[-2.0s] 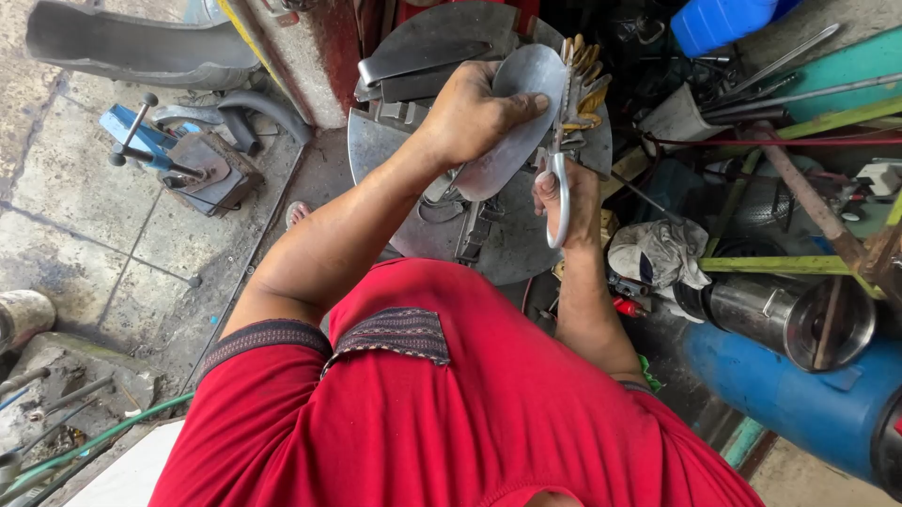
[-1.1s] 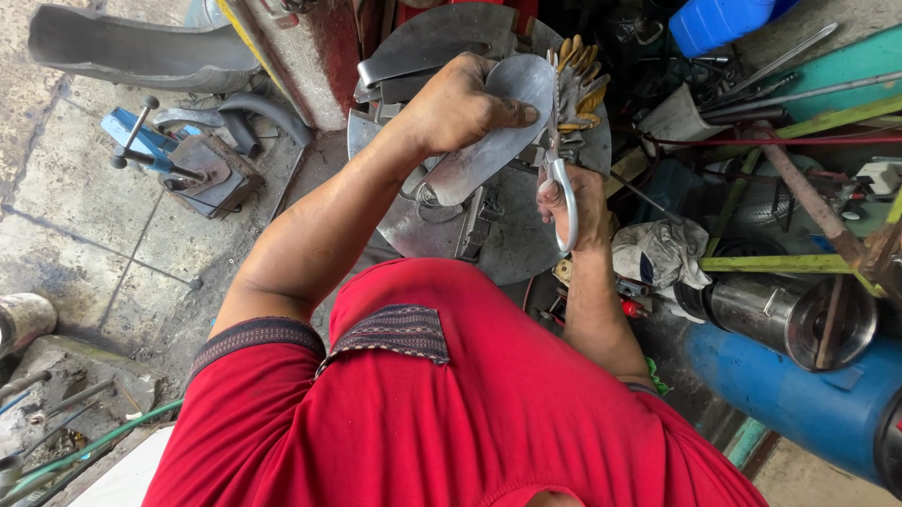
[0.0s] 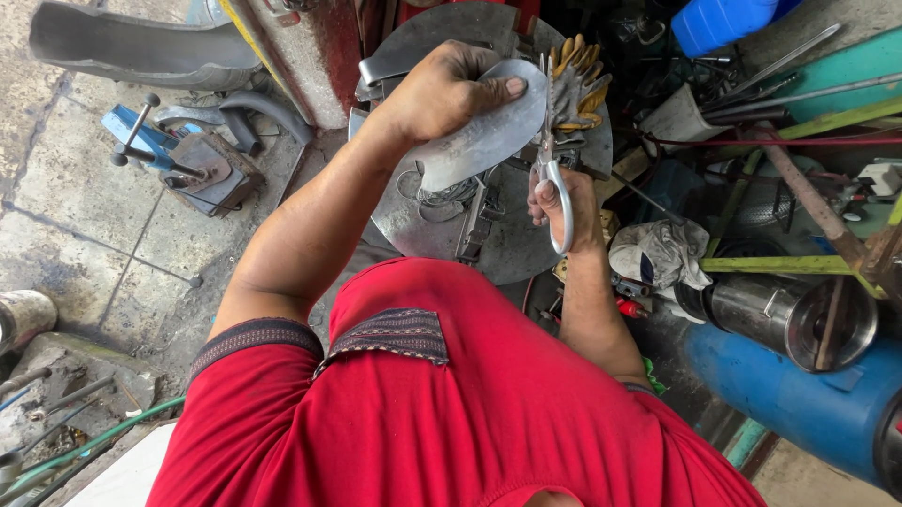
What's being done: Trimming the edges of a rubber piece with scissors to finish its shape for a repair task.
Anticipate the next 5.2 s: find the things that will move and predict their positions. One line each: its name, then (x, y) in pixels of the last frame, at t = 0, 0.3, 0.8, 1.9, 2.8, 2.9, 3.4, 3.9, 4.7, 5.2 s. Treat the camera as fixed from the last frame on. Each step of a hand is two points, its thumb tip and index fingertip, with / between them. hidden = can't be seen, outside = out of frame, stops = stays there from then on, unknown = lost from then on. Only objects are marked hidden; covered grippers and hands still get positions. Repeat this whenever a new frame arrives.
curved gray sheet piece: (485, 127) (487, 130) (485, 128) (448, 129) (440, 116) (440, 111) (453, 76) (453, 75) (463, 77) (465, 68)
silver-handled scissors: (550, 159) (550, 160) (550, 161) (524, 164) (514, 165) (515, 161) (519, 154) (527, 150) (535, 144) (534, 147)
left hand: (525, 87)/(516, 106) (524, 91)/(512, 107) (524, 89)/(514, 103) (476, 52)/(465, 46) (457, 134)/(450, 144) (457, 132)/(451, 139) (472, 74)/(466, 66) (496, 70)/(496, 68) (505, 74)/(506, 74) (514, 64)/(512, 58)
right hand: (547, 188)/(530, 192) (546, 188)/(530, 191) (544, 190)/(538, 202) (518, 183)/(530, 214) (501, 179)/(514, 214) (501, 174)/(513, 212) (507, 172)/(514, 205) (520, 173)/(502, 177) (526, 164)/(510, 176) (523, 173)/(517, 189)

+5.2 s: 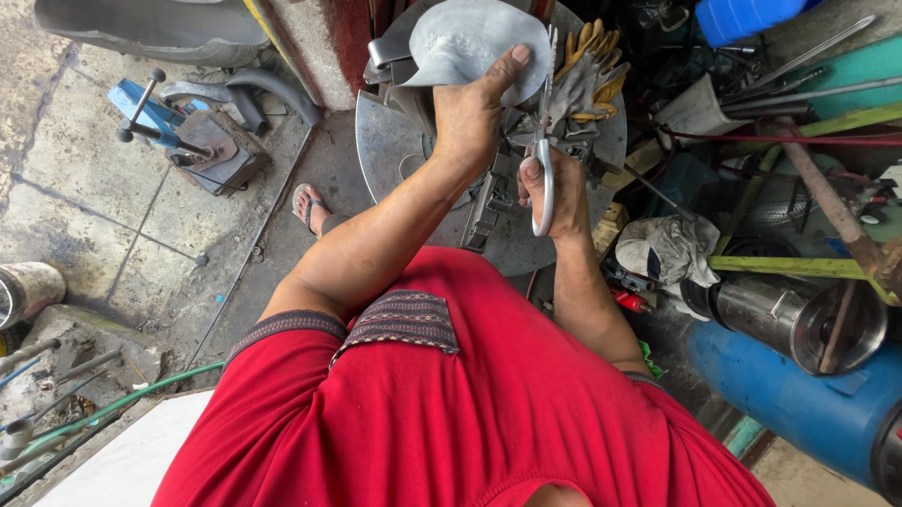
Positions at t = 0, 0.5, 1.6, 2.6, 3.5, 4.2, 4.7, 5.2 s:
curved gray sheet piece: (474, 52) (482, 48) (483, 49) (491, 48) (507, 55) (514, 61) (522, 67) (504, 69)
left hand: (525, 50)/(523, 43) (531, 48)/(521, 39) (545, 62)/(540, 61) (542, 58)/(536, 49) (547, 81)/(540, 63) (548, 95)/(538, 83) (552, 116)/(546, 95) (511, 47)/(526, 55)
right hand: (529, 165)/(523, 180) (537, 165)/(531, 186) (543, 169)/(535, 170) (541, 175)/(533, 184) (546, 181)/(539, 189) (547, 183)/(539, 187) (549, 174)/(533, 175) (525, 176)/(546, 188)

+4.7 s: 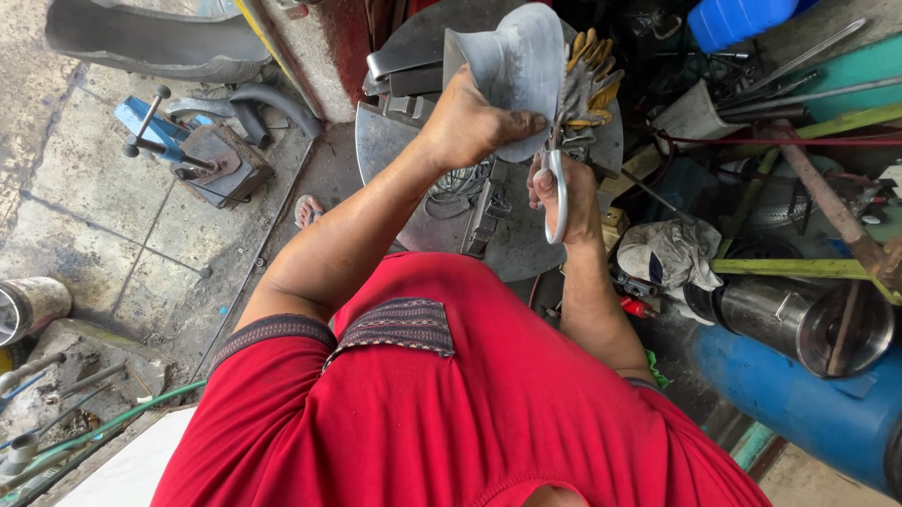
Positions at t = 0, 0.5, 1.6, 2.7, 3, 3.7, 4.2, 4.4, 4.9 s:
left hand: (546, 121)/(540, 101) (505, 55)/(519, 63) (535, 93)/(529, 72) (537, 112)/(532, 83) (539, 119)/(535, 108) (533, 74)/(525, 45) (534, 85)/(527, 62) (535, 82)/(526, 58) (536, 92)/(521, 82)
right hand: (544, 178)/(530, 180) (522, 180)/(543, 192) (527, 181)/(522, 201) (532, 173)/(529, 196) (538, 171)/(535, 196) (526, 180)/(538, 199) (535, 180)/(533, 197) (537, 179)/(537, 205) (532, 172)/(532, 201)

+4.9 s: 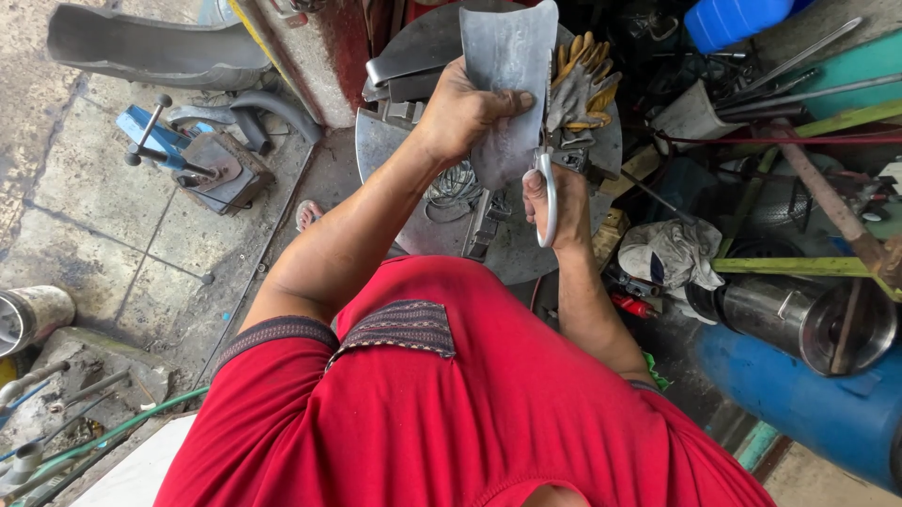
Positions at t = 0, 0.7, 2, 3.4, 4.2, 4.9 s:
curved gray sheet piece: (509, 89) (513, 93) (513, 93) (522, 67) (518, 71) (507, 76)
left hand: (533, 99)/(518, 89) (537, 119)/(536, 104) (536, 120)/(532, 101) (548, 74)/(545, 60) (541, 90)/(534, 68) (534, 59)/(529, 50)
right hand: (531, 177)/(532, 205) (540, 175)/(531, 194) (527, 172)/(536, 167) (524, 178)/(546, 191) (523, 172)/(536, 183) (520, 183)/(546, 192)

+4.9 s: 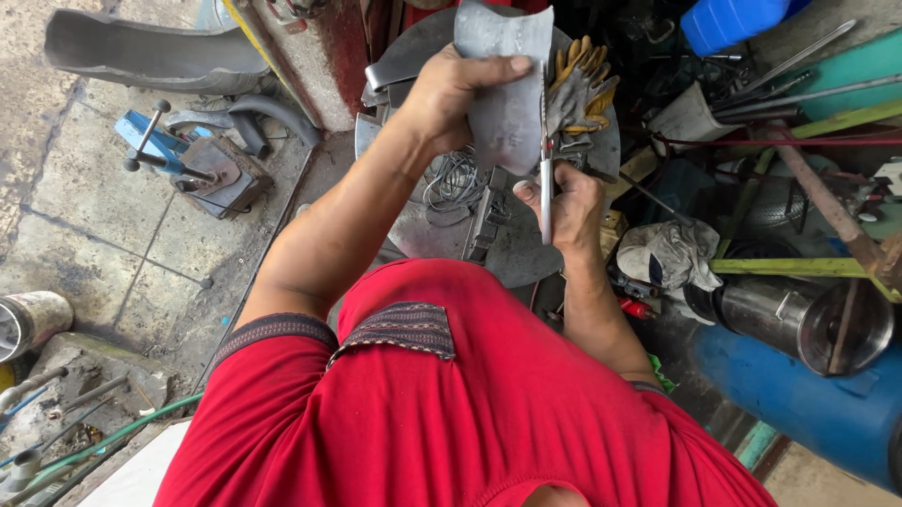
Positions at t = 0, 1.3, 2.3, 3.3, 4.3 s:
curved gray sheet piece: (505, 85) (514, 80) (514, 69) (511, 84) (526, 84)
left hand: (531, 68)/(526, 58) (544, 99)/(543, 87) (538, 78)/(531, 70) (523, 64)/(531, 74) (546, 79)/(540, 90)
right hand: (518, 189)/(545, 197) (531, 177)/(535, 205) (535, 182)/(536, 210) (537, 178)/(541, 205) (542, 175)/(536, 205)

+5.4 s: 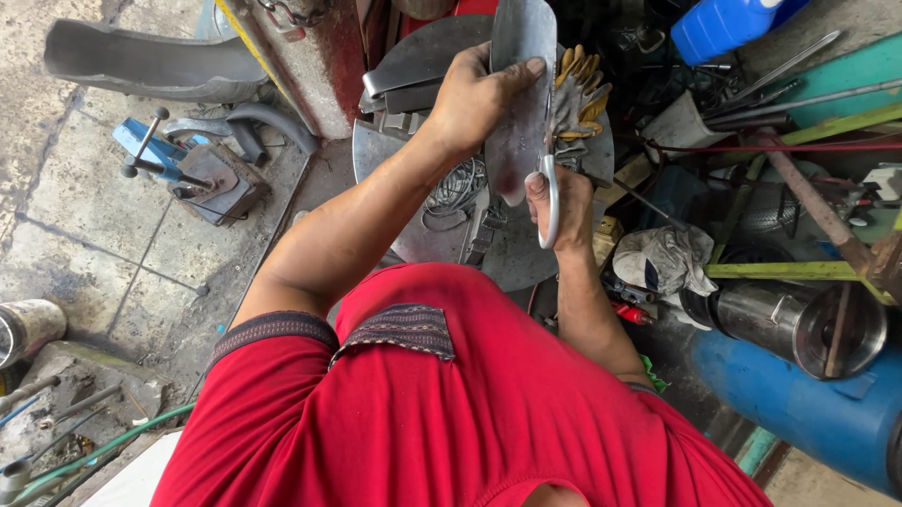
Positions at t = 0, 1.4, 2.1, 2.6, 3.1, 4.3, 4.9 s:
curved gray sheet piece: (521, 96) (519, 111) (521, 121) (518, 127) (511, 131) (502, 139) (490, 141)
left hand: (540, 63)/(535, 65) (545, 77)/(544, 58) (551, 88)/(543, 102) (550, 96)/(538, 109) (545, 107)/(535, 117) (537, 104)/(523, 116) (526, 115)/(523, 122)
right hand: (533, 184)/(536, 207) (539, 179)/(538, 207) (544, 180)/(532, 195) (551, 180)/(539, 194) (553, 185)/(543, 194) (560, 194)/(551, 207) (557, 202)/(553, 210)

